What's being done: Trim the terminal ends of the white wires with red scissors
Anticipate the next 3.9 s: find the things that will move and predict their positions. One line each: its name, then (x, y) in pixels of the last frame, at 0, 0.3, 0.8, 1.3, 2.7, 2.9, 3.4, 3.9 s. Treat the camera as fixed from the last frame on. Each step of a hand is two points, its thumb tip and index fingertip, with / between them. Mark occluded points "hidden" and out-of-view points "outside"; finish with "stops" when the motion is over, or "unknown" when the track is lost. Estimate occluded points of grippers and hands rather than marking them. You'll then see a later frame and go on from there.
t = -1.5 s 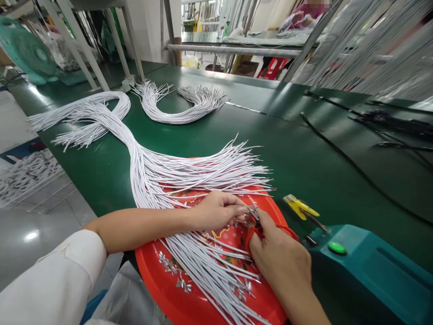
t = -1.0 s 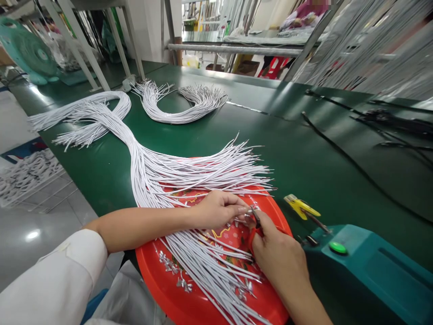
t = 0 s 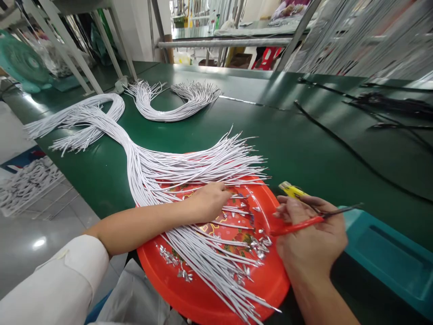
red-handled scissors: (310, 221) (310, 220) (297, 220) (266, 224) (270, 224) (272, 221) (272, 221) (249, 226)
right hand: (284, 197)/(302, 199) (286, 197)/(302, 200) (274, 198)/(288, 198) (252, 205)/(260, 204) (256, 203)/(263, 203) (255, 202)/(263, 201) (252, 202)/(261, 203) (236, 212)/(233, 208)

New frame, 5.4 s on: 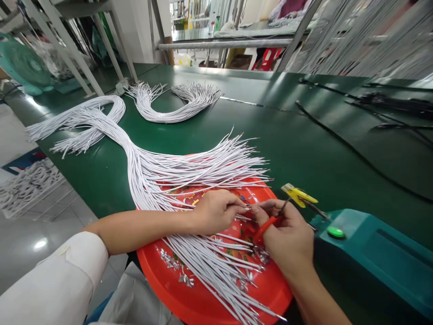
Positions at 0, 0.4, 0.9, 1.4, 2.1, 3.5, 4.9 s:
red-handled scissors: (269, 223) (263, 226) (274, 224) (263, 232) (272, 222) (303, 219) (267, 223)
left hand: (242, 209)/(246, 211) (239, 207)/(244, 208) (245, 207)/(245, 207) (241, 208)/(243, 209) (247, 209)/(248, 209) (238, 223)/(236, 221) (237, 210)/(243, 218)
right hand: (252, 205)/(259, 207) (250, 209)/(255, 204) (252, 205)/(266, 204) (250, 212)/(257, 214) (255, 204)/(266, 204) (287, 198)/(300, 203) (253, 209)/(261, 209)

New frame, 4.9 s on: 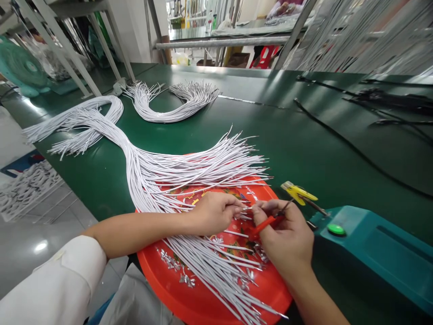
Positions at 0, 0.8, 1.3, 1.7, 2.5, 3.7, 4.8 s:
red-handled scissors: (267, 222) (247, 227) (245, 227) (247, 229) (279, 219) (278, 225) (310, 221)
left hand: (237, 210)/(243, 217) (237, 200)/(243, 204) (239, 206)/(245, 213) (237, 204)/(243, 210) (234, 207)/(237, 214) (247, 213)/(246, 212) (245, 216)/(244, 213)
right hand: (253, 208)/(261, 208) (234, 216)/(237, 218) (234, 215)/(242, 223) (233, 216)/(235, 221) (250, 221)/(238, 208) (249, 214)/(261, 209) (289, 197)/(303, 202)

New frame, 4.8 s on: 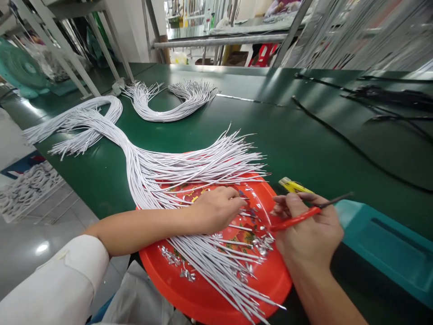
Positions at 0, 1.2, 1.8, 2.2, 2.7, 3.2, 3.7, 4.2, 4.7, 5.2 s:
red-handled scissors: (306, 215) (273, 217) (275, 217) (260, 223) (266, 221) (271, 220) (246, 223) (247, 223) (252, 225) (258, 218)
left hand: (243, 212)/(242, 209) (243, 206)/(242, 209) (247, 207)/(247, 210) (245, 209)/(245, 212) (245, 206)/(242, 214) (244, 201)/(244, 205) (241, 200)/(244, 204) (242, 204)/(243, 208) (240, 199)/(242, 202) (239, 206)/(240, 211)
right hand: (285, 192)/(299, 197) (250, 202)/(263, 201) (256, 198)/(267, 198) (250, 206)/(258, 204) (253, 203)/(263, 207) (252, 201)/(261, 204) (235, 213)/(236, 213) (237, 213)/(242, 220) (237, 210)/(239, 208) (247, 203)/(256, 203)

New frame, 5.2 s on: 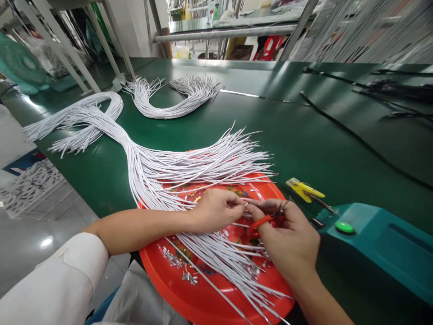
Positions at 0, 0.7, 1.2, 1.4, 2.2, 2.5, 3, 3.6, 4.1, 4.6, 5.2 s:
red-handled scissors: (265, 220) (269, 223) (270, 222) (275, 220) (251, 226) (251, 226) (280, 221) (273, 223) (282, 218) (269, 218) (274, 216)
right hand: (252, 205)/(261, 205) (256, 206)/(265, 206) (255, 206)/(264, 207) (255, 203)/(267, 203) (243, 214)/(242, 212) (241, 215)/(242, 215) (254, 203)/(267, 199) (254, 206)/(261, 202) (258, 199)/(267, 197) (250, 206)/(257, 200) (256, 201)/(268, 200)

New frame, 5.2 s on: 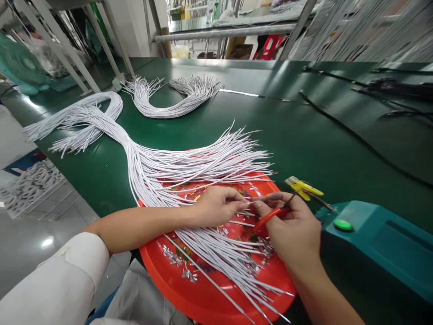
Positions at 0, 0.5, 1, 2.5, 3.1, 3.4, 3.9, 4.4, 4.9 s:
red-handled scissors: (273, 214) (307, 212) (307, 214) (294, 216) (299, 217) (311, 217) (311, 217) (291, 221) (293, 219)
long bundle of white wires: (157, 172) (155, 173) (155, 172) (151, 174) (151, 175) (145, 175) (147, 171) stops
left hand: (248, 205)/(247, 209) (219, 154)/(219, 155) (234, 194)/(234, 177) (223, 179)/(221, 163) (213, 221)/(213, 217) (230, 207)/(220, 209) (232, 177)/(236, 177) (235, 179)/(239, 185) (227, 165)/(234, 165)
right hand: (255, 200)/(267, 199) (283, 191)/(298, 194) (291, 192)/(299, 195) (277, 194)/(280, 193) (293, 192)/(289, 191) (307, 192)/(295, 191) (307, 190)/(293, 188) (281, 192)/(260, 191) (286, 190)/(259, 183)

